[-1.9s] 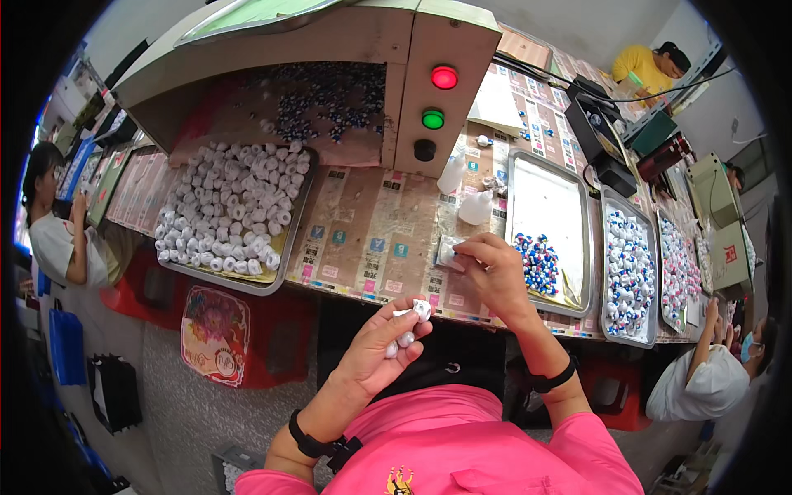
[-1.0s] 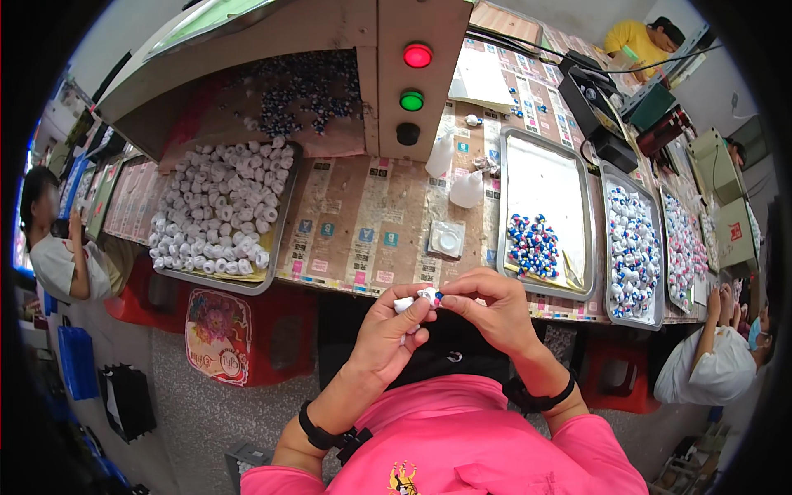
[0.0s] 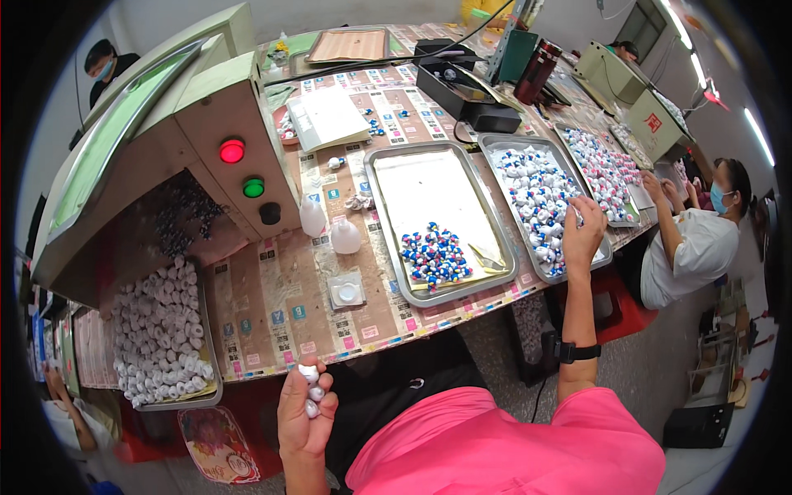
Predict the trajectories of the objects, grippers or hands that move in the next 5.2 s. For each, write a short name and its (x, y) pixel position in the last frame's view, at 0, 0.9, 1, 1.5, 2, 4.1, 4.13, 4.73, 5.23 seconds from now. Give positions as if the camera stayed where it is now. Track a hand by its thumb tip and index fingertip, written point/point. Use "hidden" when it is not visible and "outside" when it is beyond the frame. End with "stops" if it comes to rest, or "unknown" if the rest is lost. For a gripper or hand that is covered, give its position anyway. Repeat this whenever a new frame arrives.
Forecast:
handful of white plastic toy parts: (312, 391) (325, 393) (323, 397) (318, 406) (332, 402) hidden hidden hidden hidden
small blue toy part: hidden (418, 274) (394, 285) (352, 286) (351, 302) hidden hidden hidden hidden
left hand: (292, 371)/(308, 358) (316, 368)/(321, 346) (315, 367)/(321, 345) (313, 373)/(310, 350) (325, 365)/(328, 345) (330, 380)/(331, 353) (329, 381)/(332, 354) (335, 378)/(334, 355) (336, 377)/(338, 355)
right hand: (573, 208)/(574, 200) (425, 270)/(420, 264) (407, 286)/(400, 277) (363, 286)/(355, 279) (363, 303)/(357, 296) (442, 250)/(439, 241) (441, 250)/(439, 240) (374, 290)/(365, 280) (362, 290)/(355, 284)

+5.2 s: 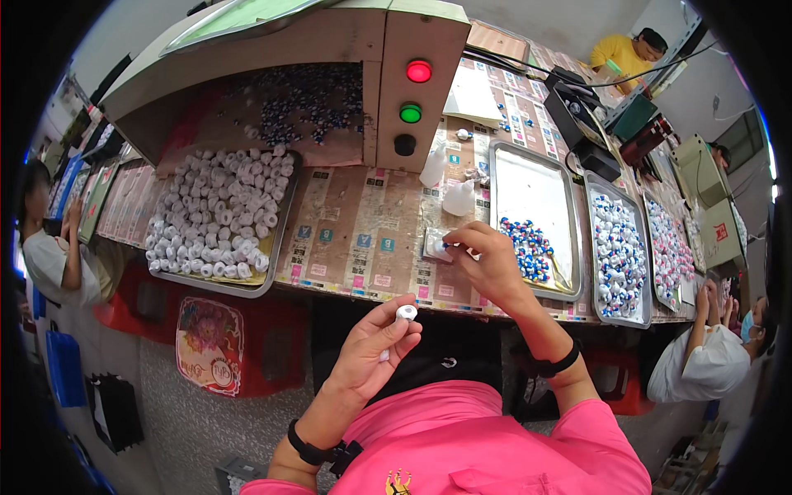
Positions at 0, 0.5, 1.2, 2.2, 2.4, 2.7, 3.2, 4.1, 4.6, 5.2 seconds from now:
white plastic toy part: (406, 313) (420, 310) (455, 295) hidden hidden hidden hidden hidden hidden hidden
small blue toy part: (444, 245) (432, 304) (464, 298) hidden hidden hidden hidden hidden hidden hidden
white plastic toy part: (384, 355) (396, 352) (403, 356) (400, 329) (404, 325) (406, 318) (409, 318) (415, 307) (422, 314) (606, 230)
small blue toy part: hidden hidden hidden hidden hidden (517, 258) (458, 248) (439, 291) (435, 314) hidden
left hand: (400, 317)/(408, 298) (409, 311)/(420, 296) (415, 311)/(427, 296) (402, 334)/(405, 309) (396, 318)/(411, 310) (390, 307)/(415, 295) (399, 313)/(411, 300) (403, 304)/(416, 293) (416, 314)/(425, 300) (332, 266)/(319, 232)
right hand: (454, 250)/(451, 241) (443, 309)/(438, 293) (476, 307)/(470, 297) (535, 254)/(535, 248) (541, 249)/(540, 240) (522, 264)/(519, 253) (465, 253)/(462, 243) (452, 297)/(445, 282) (445, 320)/(440, 304) (610, 241)/(613, 231)

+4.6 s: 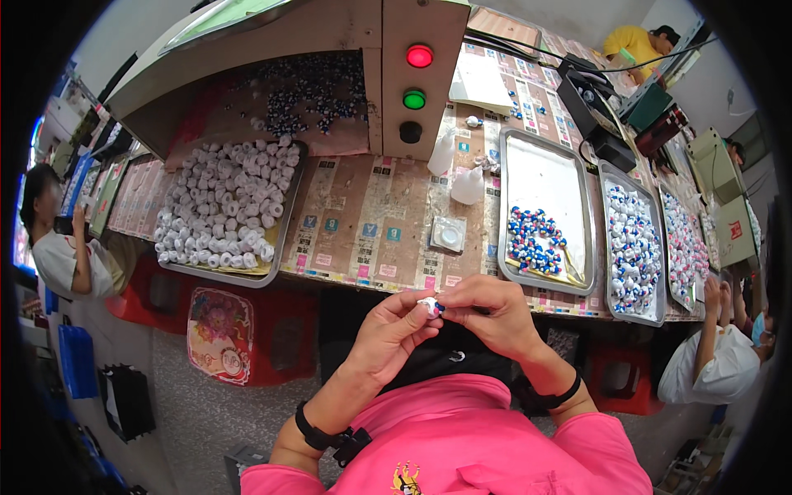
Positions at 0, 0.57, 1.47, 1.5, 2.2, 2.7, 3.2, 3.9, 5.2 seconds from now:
white plastic toy part: (428, 307) (621, 223) hidden hidden hidden hidden hidden hidden hidden
handful of white plastic toy parts: hidden hidden hidden hidden (203, 196) (291, 239) (396, 302) (396, 319) (397, 321)
white plastic toy part: hidden hidden hidden hidden hidden hidden (404, 273) (406, 288) (415, 290)
small blue toy part: hidden hidden hidden hidden hidden hidden (525, 243) (482, 261) (447, 256)
left hand: (421, 307)/(432, 292) (335, 258)/(322, 223) (262, 187)/(258, 172) (262, 187)/(259, 173) (198, 175)/(210, 168) (286, 214)/(309, 195) (392, 265)/(413, 268) (395, 282)/(415, 278) (411, 295)/(420, 279)
right hand: (451, 313)/(446, 297) (624, 234)/(628, 224) (636, 248)/(639, 238) (629, 248)/(632, 237) (540, 226)/(534, 219) (545, 237)/(544, 229) (531, 250)/(529, 237) (489, 266)/(487, 256) (460, 261)/(457, 247)

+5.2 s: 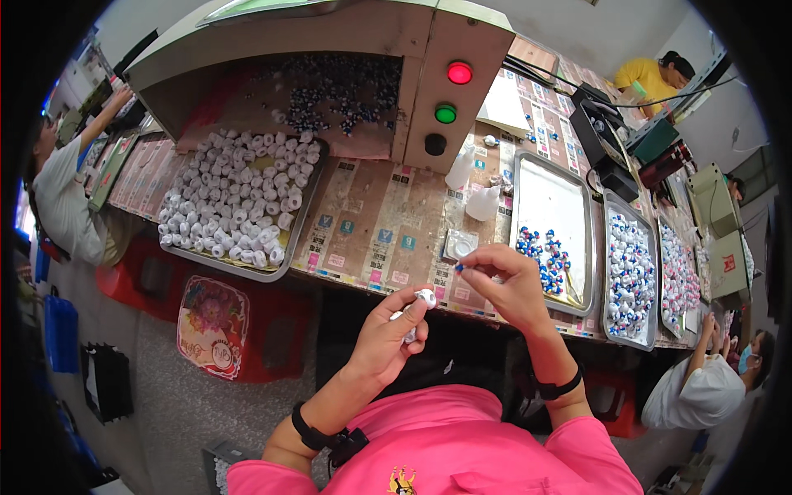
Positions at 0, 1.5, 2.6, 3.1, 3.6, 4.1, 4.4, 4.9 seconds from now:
handful of white plastic toy parts: (405, 327) (393, 323) (403, 337) (402, 345) (405, 334) (405, 328) (408, 319) (386, 322)
white plastic toy part: (426, 298) (652, 266) hidden hidden hidden hidden hidden hidden
white plastic toy part: hidden hidden (419, 316) (422, 318) (427, 304) (434, 305) (448, 311) (639, 266)
small blue toy part: hidden hidden (528, 249) (468, 247) (461, 258) (446, 304) (459, 309) hidden
left hand: (421, 302)/(430, 288) (400, 303)/(410, 294) (410, 310)/(419, 305) (412, 315)/(425, 304) (417, 305)/(427, 293) (429, 310)/(435, 292) (445, 317)/(448, 301) (391, 295)/(408, 277)
right hand: (471, 273)/(469, 260) (647, 273)/(653, 265) (533, 255)/(530, 245) (475, 255)/(472, 243) (470, 265)/(470, 255) (455, 314)/(456, 300) (467, 314)/(464, 304) (638, 267)/(643, 264)

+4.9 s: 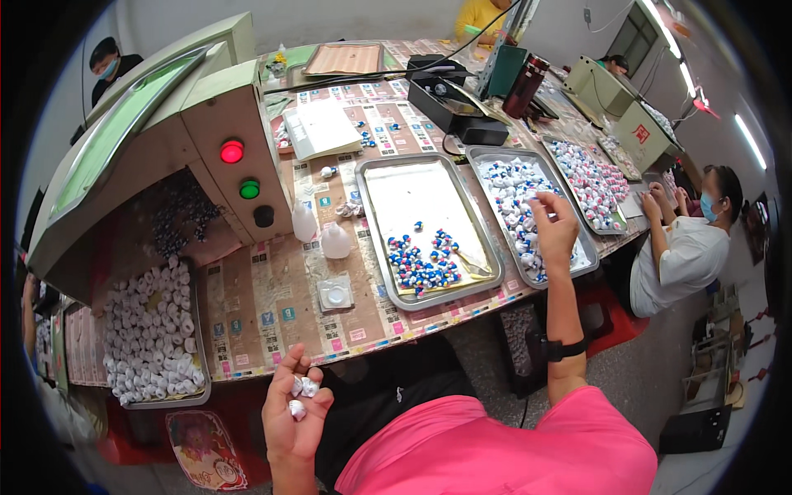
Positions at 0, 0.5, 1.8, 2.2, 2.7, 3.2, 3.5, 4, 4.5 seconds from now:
white plastic toy part: hidden hidden (325, 370) (323, 372) (326, 364) (333, 359) (337, 362) (479, 224) hidden
small blue toy part: hidden hidden (368, 303) (345, 291) (338, 295) (337, 352) (342, 357) (486, 228) hidden
left hand: (291, 371)/(300, 347) (300, 370)/(311, 349) (320, 375)/(320, 354) (313, 375)/(316, 355) (321, 372)/(322, 353) (333, 369)/(329, 347) (337, 373)/(333, 347) (321, 377)/(321, 356) (313, 370)/(319, 356)
right hand: (536, 203)/(539, 196) (512, 206)/(513, 197) (374, 311)/(368, 297) (355, 292)/(349, 284) (349, 295)/(342, 287) (348, 355)/(340, 343) (352, 357)/(344, 348) (493, 235)/(495, 226) (514, 226)/(528, 197)

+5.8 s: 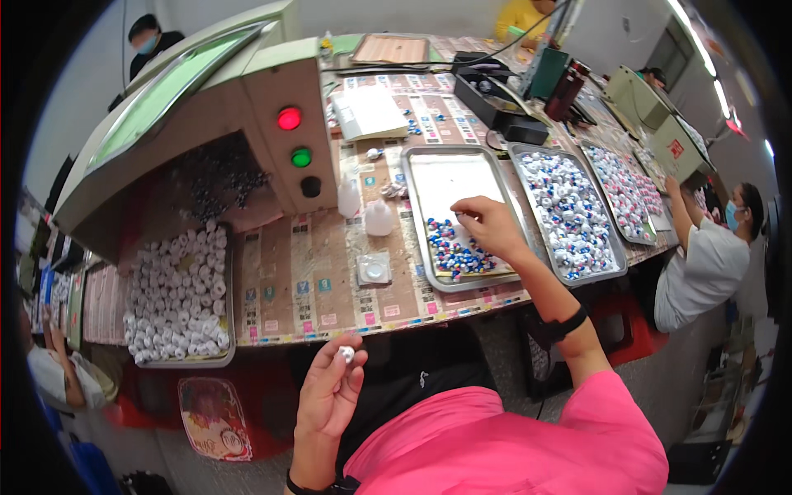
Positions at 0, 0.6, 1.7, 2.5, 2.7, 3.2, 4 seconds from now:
white plastic toy part: (346, 354) (346, 338) (369, 336) (557, 237) (575, 239) hidden hidden
small blue toy part: (457, 213) (387, 266) (374, 334) hidden hidden hidden hidden
white plastic toy part: hidden hidden hidden (358, 369) (373, 359) (381, 352) (371, 340)
small blue toy part: hidden hidden hidden hidden hidden (477, 225) (433, 273)
left hand: (339, 355)/(345, 336) (337, 340)/(343, 325) (363, 340)/(367, 324) (348, 336)/(362, 326) (359, 340)/(368, 325) (382, 356)/(380, 336) (358, 342)/(368, 319)
right hand: (462, 220)/(457, 211) (397, 269)/(391, 259) (388, 334)/(379, 322) (563, 234)/(566, 228) (578, 239)/(581, 231) (483, 227)/(477, 219) (438, 275)/(432, 264)

